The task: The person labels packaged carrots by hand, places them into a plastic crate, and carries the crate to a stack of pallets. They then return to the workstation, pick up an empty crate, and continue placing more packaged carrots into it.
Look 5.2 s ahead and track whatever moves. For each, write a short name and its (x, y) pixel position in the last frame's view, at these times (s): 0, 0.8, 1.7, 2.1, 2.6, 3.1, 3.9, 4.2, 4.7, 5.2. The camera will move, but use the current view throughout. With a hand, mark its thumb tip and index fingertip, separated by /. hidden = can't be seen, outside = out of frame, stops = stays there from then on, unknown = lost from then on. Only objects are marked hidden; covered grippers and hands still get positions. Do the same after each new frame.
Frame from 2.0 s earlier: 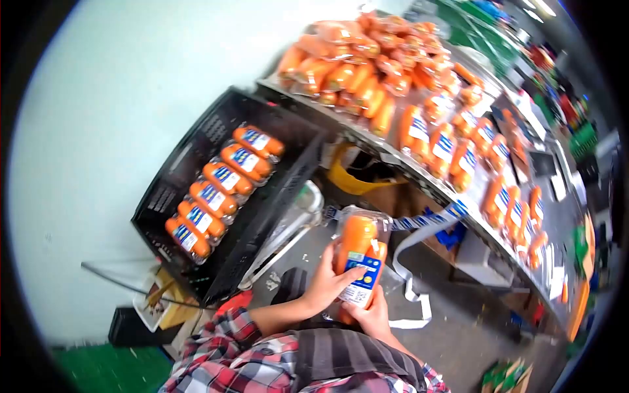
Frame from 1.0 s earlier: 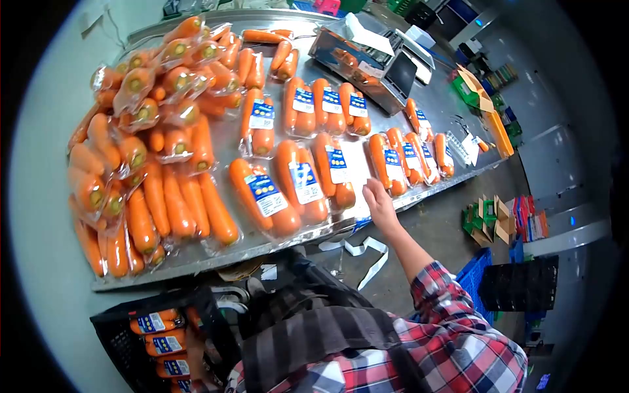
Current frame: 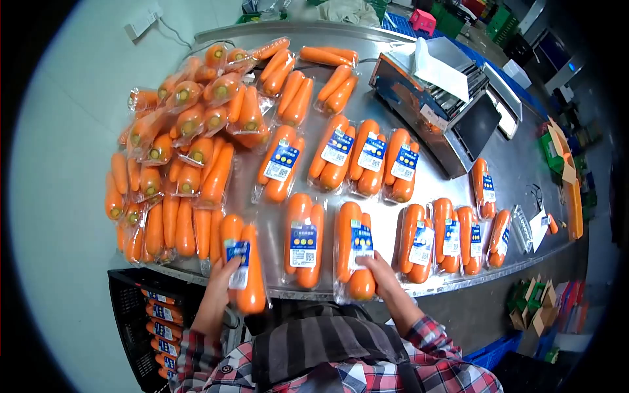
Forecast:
labeled carrot pack: (242, 263) (241, 278) (183, 375) (199, 370) hidden hidden hidden hidden hidden hidden
labeled carrot pack: (304, 241) hidden (207, 377) hidden hidden hidden hidden hidden hidden hidden
labeled carrot pack: (355, 251) (319, 236) (146, 323) hidden hidden hidden hidden hidden hidden hidden
labeled carrot pack: (416, 243) (416, 243) (416, 243) (416, 243) (416, 243) (416, 243) (419, 243) (424, 250) (459, 231) (441, 225)
labeled carrot pack: (446, 236) (446, 236) (446, 236) (446, 236) (446, 236) (446, 236) (446, 236) (446, 236) (446, 236) (422, 216)
labeled carrot pack: (470, 241) (470, 241) (470, 241) (470, 241) (470, 241) (470, 241) (470, 241) (470, 241) (470, 241) (451, 227)
labeled carrot pack: (499, 238) (499, 238) (499, 238) (499, 238) (499, 238) (499, 238) (501, 240) (487, 240) (478, 235) (466, 238)
left hand: (241, 258)/(242, 252) (245, 287)/(225, 237) (180, 379)/(185, 364) (202, 380)/(189, 365) (150, 313)/(155, 305) (425, 258)/(435, 235) (425, 240)/(415, 238) (428, 247)/(423, 242) (457, 230)/(443, 229) (441, 236)/(424, 222)
right hand: (356, 258)/(358, 250) (323, 253)/(316, 244) (148, 330)/(145, 314) (190, 318)/(189, 314) (303, 283)/(309, 265) (453, 241)/(458, 228) (503, 239)/(500, 237) (491, 244)/(486, 239) (485, 233)/(474, 232) (472, 241)/(463, 231)

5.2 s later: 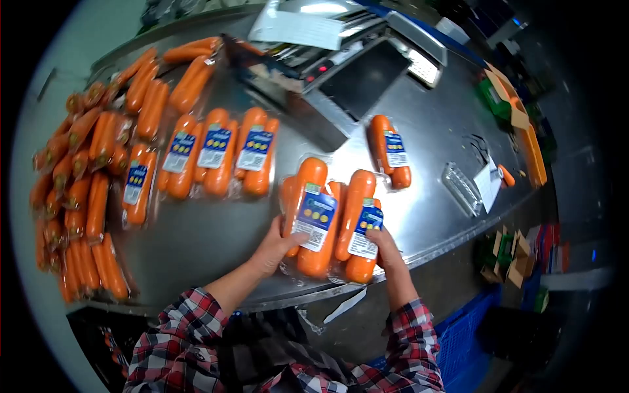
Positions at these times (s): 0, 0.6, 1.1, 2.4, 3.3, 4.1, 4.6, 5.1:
labeled carrot pack: (313, 216) (83, 349) (108, 371) hidden hidden hidden hidden hidden
labeled carrot pack: (291, 208) (83, 341) hidden hidden hidden hidden hidden hidden
labeled carrot pack: (361, 226) (100, 304) (94, 351) hidden hidden hidden hidden hidden
labeled carrot pack: (390, 151) (390, 151) (390, 151) (390, 151) (390, 151) (373, 199) (243, 136) (250, 138)
labeled carrot pack: (139, 184) (139, 184) (139, 184) (139, 184) (147, 188) (137, 205) (184, 140) (175, 139)
labeled carrot pack: (180, 155) (180, 155) (180, 155) (180, 155) (180, 155) (180, 155) (180, 155) (177, 181)
labeled carrot pack: (255, 151) (255, 151) (255, 151) (255, 151) (255, 151) (255, 151) (255, 151) (244, 177)
left hand: (306, 234)/(294, 215) (94, 375)/(88, 347) (110, 378)/(111, 372) (133, 210)/(127, 184) (146, 185)/(146, 184) (133, 208)/(134, 206) (184, 141)/(170, 133) (173, 140)/(179, 139)
right hand: (367, 230)/(359, 215) (100, 317)/(100, 289) (90, 352)/(93, 347) (161, 162)/(163, 141) (276, 156)/(292, 156) (378, 204)/(384, 205) (242, 139)/(270, 135) (251, 137)/(256, 152)

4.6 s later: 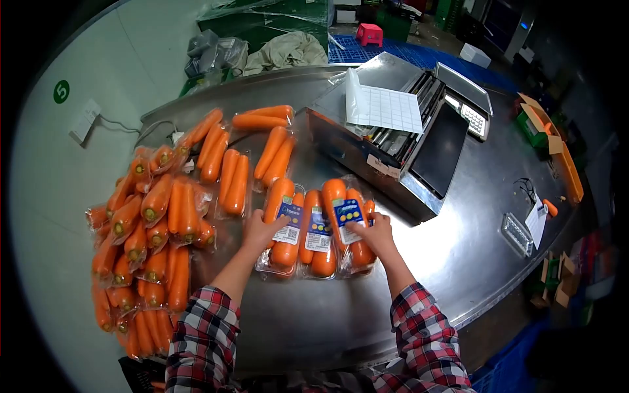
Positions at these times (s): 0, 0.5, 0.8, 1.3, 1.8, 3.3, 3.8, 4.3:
labeled carrot pack: (346, 220) (355, 224) (358, 237) (354, 324) (323, 334) hidden hidden hidden
labeled carrot pack: (284, 222) (280, 225) (285, 224) (280, 325) (232, 379) hidden hidden hidden
labeled carrot pack: (318, 234) (318, 234) (318, 234) (318, 234) (318, 234) (318, 234) (304, 247) (316, 236)
labeled carrot pack: (361, 251) (349, 258) (349, 264) (336, 335) hidden hidden hidden hidden
left hand: (284, 223)/(264, 213) (280, 226)/(277, 220) (280, 230)/(274, 213) (269, 340)/(275, 320) outside/(235, 347) outside outside outside
right hand: (349, 226)/(369, 218) (363, 227)/(358, 234) (364, 242)/(364, 242) (363, 336)/(355, 327) (333, 345)/(329, 333) outside (286, 262)/(298, 241) (344, 244)/(336, 246)

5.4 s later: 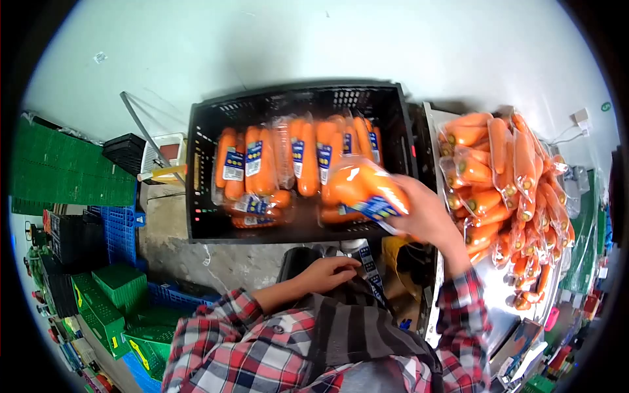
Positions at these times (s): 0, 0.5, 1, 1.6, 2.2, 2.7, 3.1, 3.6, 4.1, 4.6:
labeled carrot pack: (371, 195) (288, 215) hidden hidden hidden hidden hidden hidden hidden hidden
wrapped two-carrot pack: hidden hidden (517, 160) (517, 208) (461, 337) stops
strip of blue labels: hidden hidden hidden hidden (417, 364) (396, 392) (400, 387) (407, 348) (397, 368) (408, 356)
blue and white product label: hidden hidden hidden hidden hidden (392, 379) (395, 372) (463, 367) (459, 337) (463, 344)
left hand: (353, 275)/(358, 266) (308, 264)/(314, 255) (515, 162)/(509, 147) (521, 255)/(526, 234) (405, 361)/(410, 346) outside/(390, 390) (395, 385)/(395, 379) (410, 340)/(409, 341) (392, 378)/(393, 368) (408, 347)/(402, 350)
right hand: (394, 218)/(393, 178) (299, 215)/(300, 198) (540, 205)/(526, 200) (528, 269)/(525, 267) (446, 371)/(448, 366) (415, 392)/(417, 384) (409, 384)/(410, 378) (472, 378)/(471, 378) (471, 341)/(475, 337) (409, 365)/(420, 357)

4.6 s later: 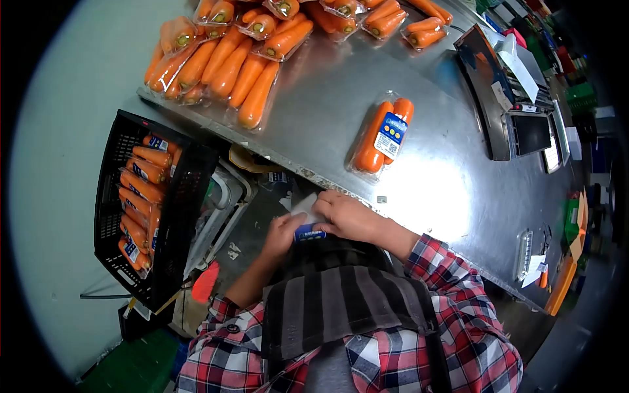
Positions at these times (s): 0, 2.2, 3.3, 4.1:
strip of blue labels: (309, 224) hidden (283, 201) (283, 201)
white sheet of small green stickers: (519, 69) (519, 69) (507, 103) (423, 207)

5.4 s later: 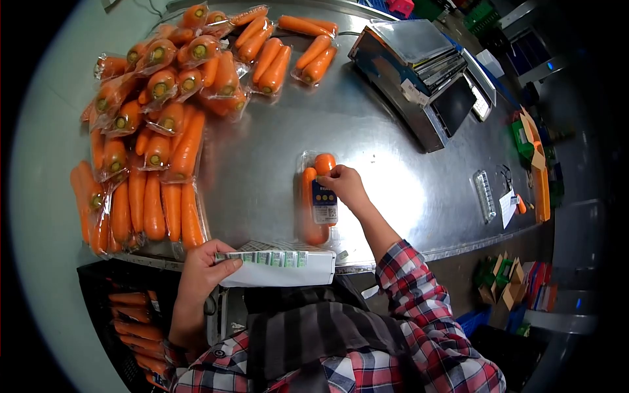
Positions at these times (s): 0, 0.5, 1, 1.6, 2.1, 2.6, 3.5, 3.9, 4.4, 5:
black plastic crate: (133, 324) (133, 324) (133, 324) (133, 324) (133, 324) (152, 331) (169, 317) (213, 367) (370, 390) (459, 350)
wrapped two-carrot pack: (318, 198) (318, 198) (319, 197) (315, 205) (167, 332) (149, 363) stops
blue and white product label: (324, 201) (324, 201) (325, 200) (318, 203) (163, 346) (149, 375) stops
white sheet of small green stickers: (277, 266) (287, 256) (415, 206) stops
left hand: (238, 261)/(235, 256) (250, 247)/(248, 240) (325, 209)/(296, 196) (323, 227)/(294, 211) (185, 379)/(165, 366) outside outside outside (456, 349)/(452, 344) (501, 312)/(498, 311)
right hand: (319, 178)/(327, 179) (339, 227)/(331, 210) (440, 214)/(443, 211) (335, 229)/(329, 219) (175, 353)/(170, 340) (125, 339)/(117, 330) (115, 278)/(118, 276) (155, 364)/(155, 360) outside outside

